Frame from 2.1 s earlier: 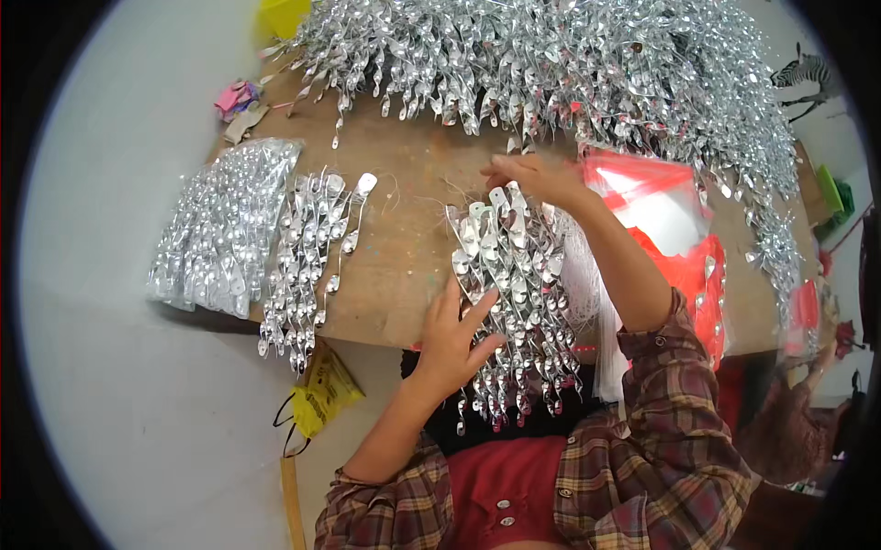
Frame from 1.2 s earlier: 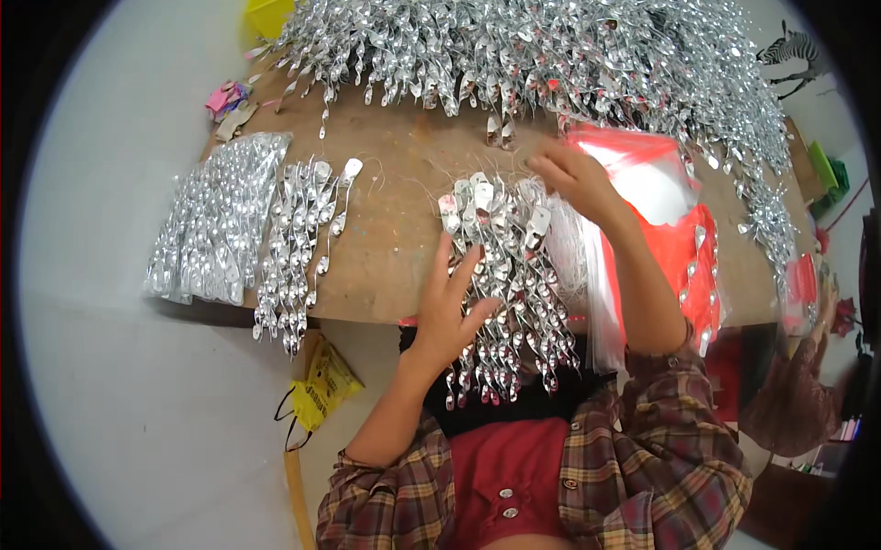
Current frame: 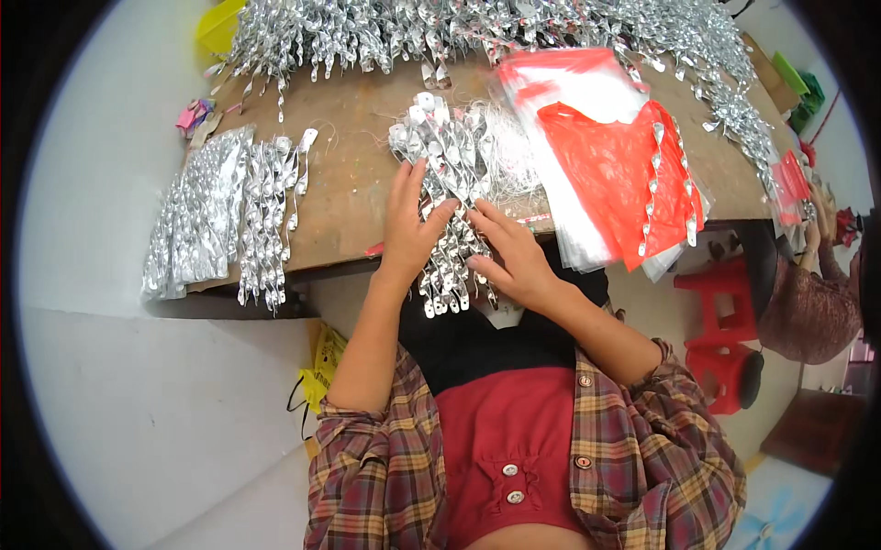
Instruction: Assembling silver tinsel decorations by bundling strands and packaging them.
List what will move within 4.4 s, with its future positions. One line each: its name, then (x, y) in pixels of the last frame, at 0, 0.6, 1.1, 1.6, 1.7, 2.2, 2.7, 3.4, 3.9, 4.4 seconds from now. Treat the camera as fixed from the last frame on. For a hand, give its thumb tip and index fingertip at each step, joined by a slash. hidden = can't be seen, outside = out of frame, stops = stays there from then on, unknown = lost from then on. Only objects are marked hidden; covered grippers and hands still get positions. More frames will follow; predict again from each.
clear self-seal plastic bag: hidden hidden hidden hidden hidden (560, 95) (547, 97) (548, 99) (557, 79) (648, 21)
red plastic bag: (622, 176) (622, 176) (622, 176) (616, 179) (617, 177) (601, 180) (594, 185) (601, 172) (601, 148) (608, 151)
left hand: (453, 204)/(421, 163) (457, 199)/(432, 159) (413, 187)/(395, 156) (448, 209)/(434, 162) (442, 215)/(428, 170) (413, 222)/(403, 182) (426, 222)/(418, 185) (642, 267)/(643, 246) (618, 231)/(623, 198) (612, 237)/(620, 203)
right hand: (473, 263)/(472, 213) (488, 259)/(488, 211) (673, 196)/(676, 184) (656, 141)/(656, 136) (645, 127)/(646, 122) (598, 95)/(599, 91) (581, 98)/(580, 94) (583, 104)/(582, 101) (585, 100)/(584, 101) (706, 12)/(709, 13)

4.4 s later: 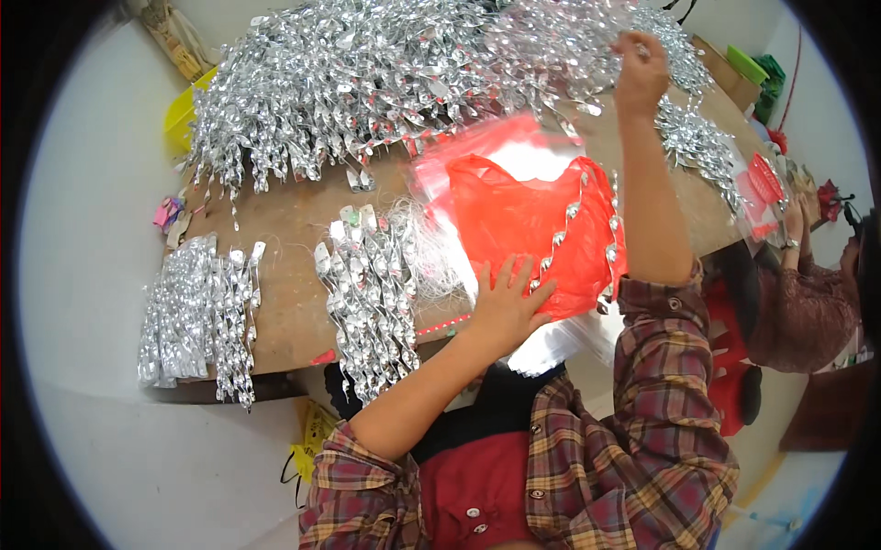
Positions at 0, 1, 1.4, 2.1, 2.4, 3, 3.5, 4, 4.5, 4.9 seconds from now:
clear self-seal plastic bag: (557, 69) (517, 210) (521, 272) (535, 507) (558, 498) (520, 504) outside (398, 500) (465, 493) (449, 476)
left hand: (546, 317)/(552, 280) (398, 271)/(344, 204) (511, 285)/(496, 140) outside/(640, 403) outside/(661, 424) outside/(291, 542) outside (85, 424)/(76, 393) (387, 453)/(377, 445) (372, 428)/(364, 421)
right hand: (621, 35)/(626, 34) (654, 156)/(646, 149) (669, 250)/(672, 219) (695, 444)/(740, 492) (648, 445)/(690, 465) (629, 428)/(633, 423) (754, 504)/(778, 507) (467, 161)/(457, 107) (465, 425)/(470, 421) (461, 405)/(458, 399)

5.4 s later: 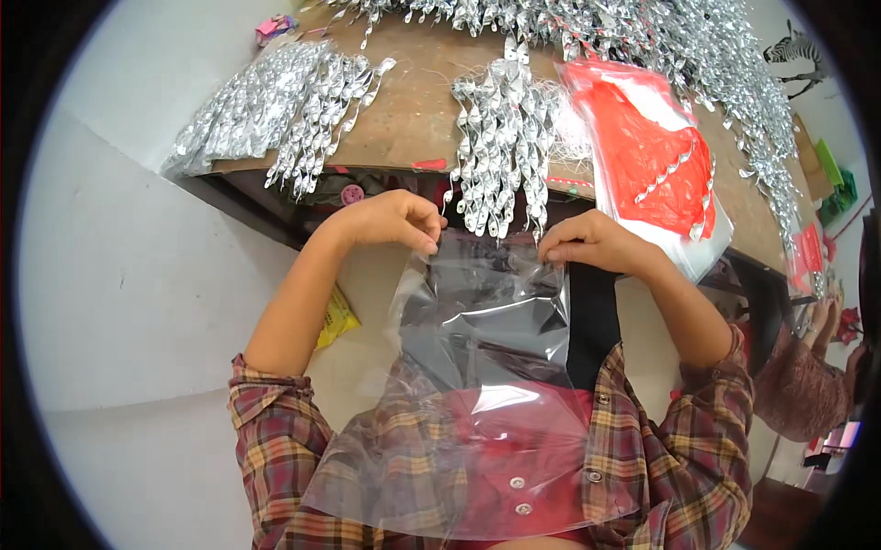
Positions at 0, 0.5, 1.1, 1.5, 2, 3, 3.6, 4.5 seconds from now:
bundle of silver spiral strands: (501, 148) (501, 148) (501, 148) (501, 148) (501, 148) (501, 148) (494, 125) (488, 166)
clear self-seal plastic bag: (479, 385) (459, 364) (495, 313) (488, 293) (487, 249) (488, 192) (487, 180) (473, 168)
left hand: (431, 252)/(425, 244) (443, 215)/(441, 208) (450, 197)/(447, 194) (447, 176)/(444, 175) (446, 145)/(445, 144) (445, 129)/(443, 132) (444, 123)/(443, 123) (442, 131)/(440, 128)
right hand: (554, 258)/(547, 255) (553, 226)/(546, 233) (552, 197)/(551, 204) (556, 184)/(552, 185) (551, 148)/(546, 151) (551, 143)/(546, 141) (520, 58)/(519, 54) (466, 76)/(471, 90)

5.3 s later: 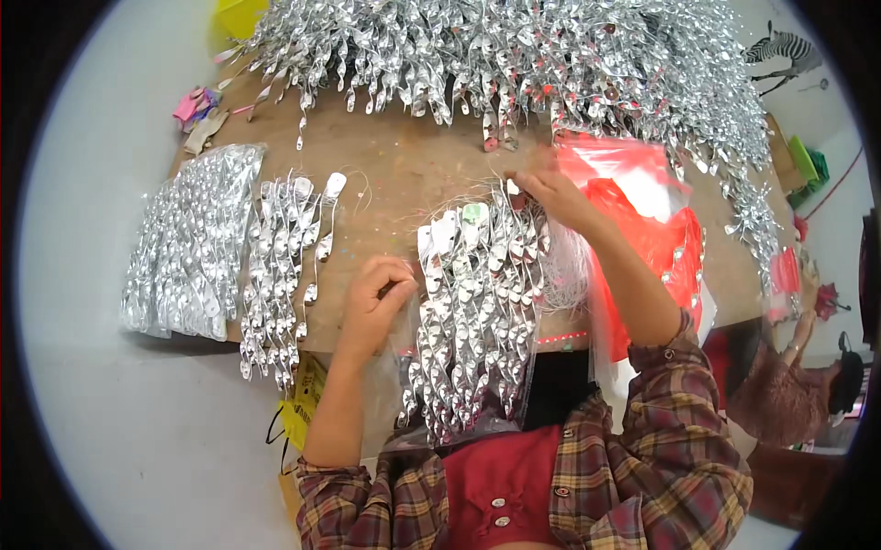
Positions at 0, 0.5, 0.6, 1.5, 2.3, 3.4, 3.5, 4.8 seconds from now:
bundle of silver spiral strands: (472, 313) (463, 321) (463, 324) (450, 311) (492, 282) (519, 180) (519, 180) (474, 241)
clear self-seal plastic bag: (464, 355) (454, 358) (455, 357) (456, 351) (534, 356) (571, 216) (570, 216) (521, 300)
left hand: (410, 287)/(409, 286) (401, 288)/(401, 288) (406, 286)/(404, 285) (390, 301)/(393, 305) (296, 321)/(313, 317) (348, 45)/(361, 56) (354, 35)/(368, 47) (523, 376)/(528, 376)
right hand: (518, 177)/(509, 177) (479, 194)/(474, 210) (487, 201)/(480, 212) (533, 322)/(536, 324) (720, 266)/(725, 269) (728, 158)/(728, 163) (733, 158)/(733, 163) (592, 388)/(590, 380)

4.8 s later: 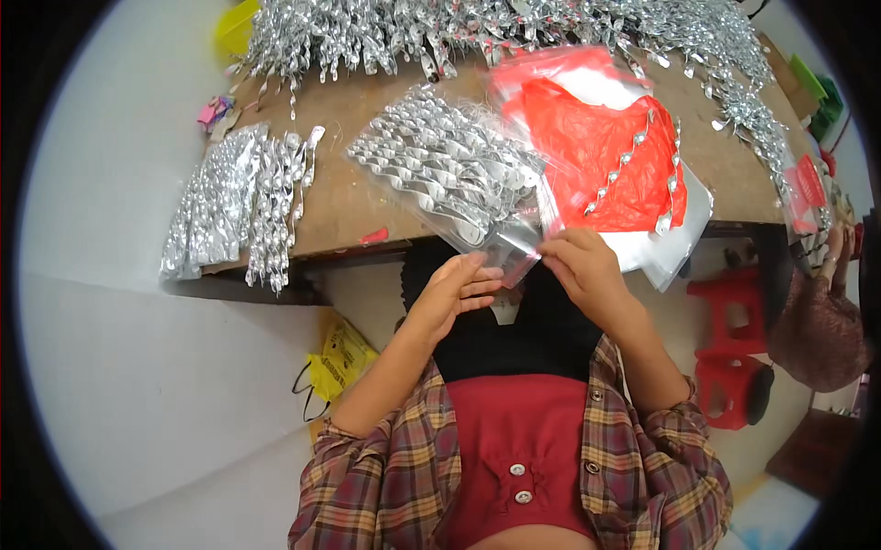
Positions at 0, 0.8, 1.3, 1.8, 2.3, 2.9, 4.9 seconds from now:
bundle of silver spiral strands: (443, 162) (425, 158) (438, 172) (438, 172) (430, 172) stops
clear self-seal plastic bag: (454, 179) (438, 181) (447, 187) (446, 187) (441, 188) (436, 185) (440, 196)
left hand: (474, 256)/(489, 264) (463, 267)/(469, 276) (472, 277)/(485, 291) (469, 278)/(483, 297) (461, 280)/(477, 299) (459, 279)/(483, 298) (432, 267)/(458, 244)
right hand: (550, 265)/(545, 256) (486, 231)/(468, 190) (496, 298)/(494, 287) (499, 294)/(500, 286) (511, 287)/(511, 280) (479, 299)/(478, 286) (670, 401)/(669, 400)

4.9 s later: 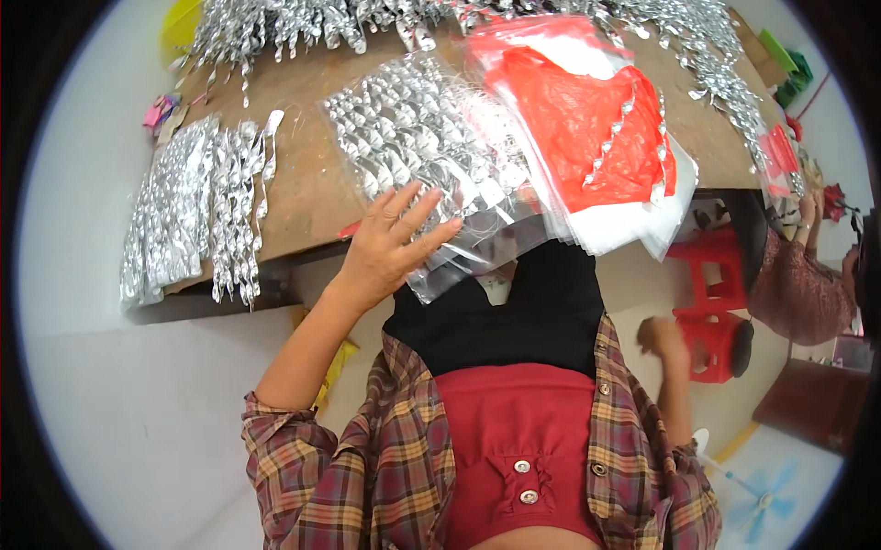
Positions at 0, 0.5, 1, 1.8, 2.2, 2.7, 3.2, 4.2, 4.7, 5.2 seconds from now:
bundle of silver spiral strands: (420, 151) (410, 149) (404, 149) (405, 149) (393, 134) (394, 139) (393, 144) (178, 170) (165, 208) (173, 204)
clear self-seal plastic bag: (434, 172) (417, 165) (406, 153) (407, 152) (397, 139) (397, 144) (394, 147) (178, 175) (165, 208) (173, 204)
left hand: (424, 252)/(457, 224) (404, 254)/(419, 230) (382, 252)/(392, 241) (345, 249)/(336, 231) (455, 249)/(431, 201) (439, 258)/(396, 211) (383, 233)/(398, 228) (155, 275)/(148, 267) (102, 272)/(92, 288) (124, 258)/(109, 269)
right hand: (666, 367)/(665, 366) (524, 246)/(499, 209) (509, 203)/(496, 202) (528, 170)/(525, 138) (462, 241)/(438, 198) (470, 238)/(456, 187) (491, 235)/(496, 179) (516, 226)/(509, 183) (520, 227)/(505, 195) (522, 228)/(504, 200)

